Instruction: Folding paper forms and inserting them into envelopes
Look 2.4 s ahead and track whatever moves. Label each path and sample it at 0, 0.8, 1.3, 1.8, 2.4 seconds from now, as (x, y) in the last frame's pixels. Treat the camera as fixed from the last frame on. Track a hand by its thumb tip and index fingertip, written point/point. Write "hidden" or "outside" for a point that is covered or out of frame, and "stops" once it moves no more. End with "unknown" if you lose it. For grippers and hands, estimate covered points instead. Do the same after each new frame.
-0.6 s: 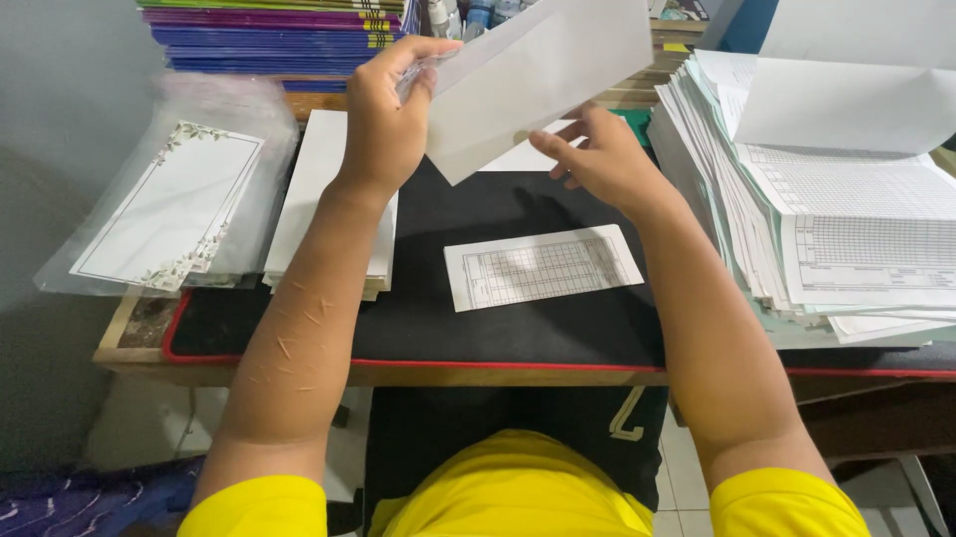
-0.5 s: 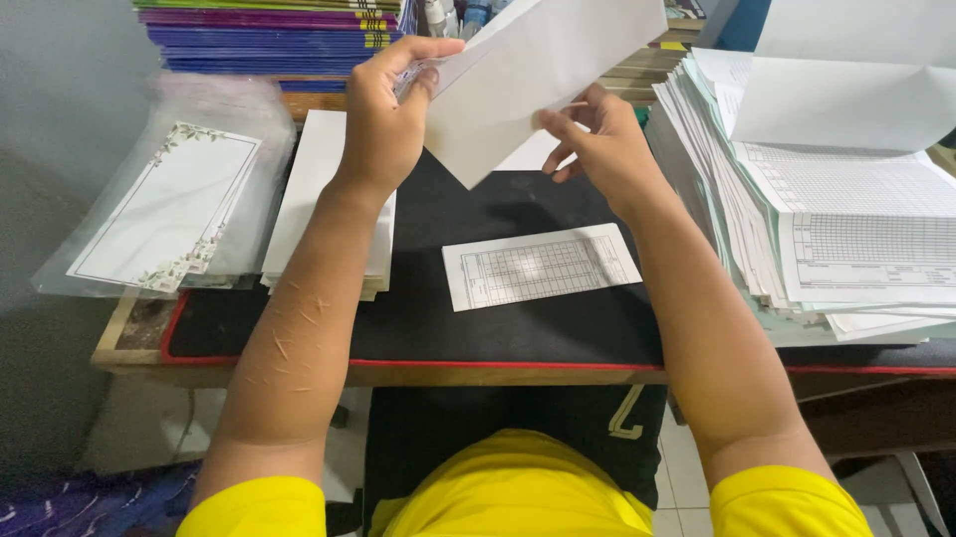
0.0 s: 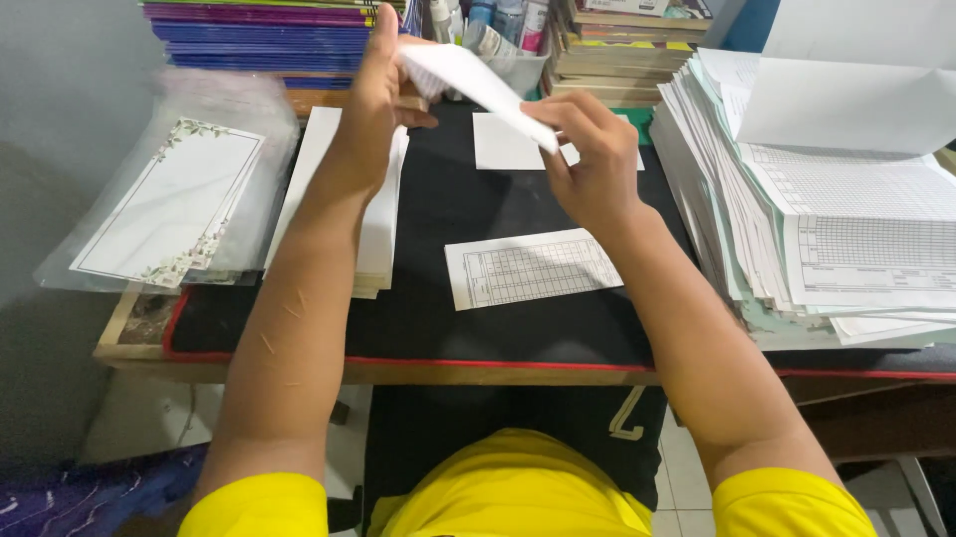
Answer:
white envelope: (481, 90) (386, 152) (343, 200) stops
left hand: (389, 26)/(453, 56) (351, 110)/(360, 84) (326, 134)/(299, 113) stops
right hand: (545, 122)/(529, 115) (447, 193)/(439, 170) (404, 250)/(387, 218) (404, 239)/(397, 175) (382, 299)/(376, 211)

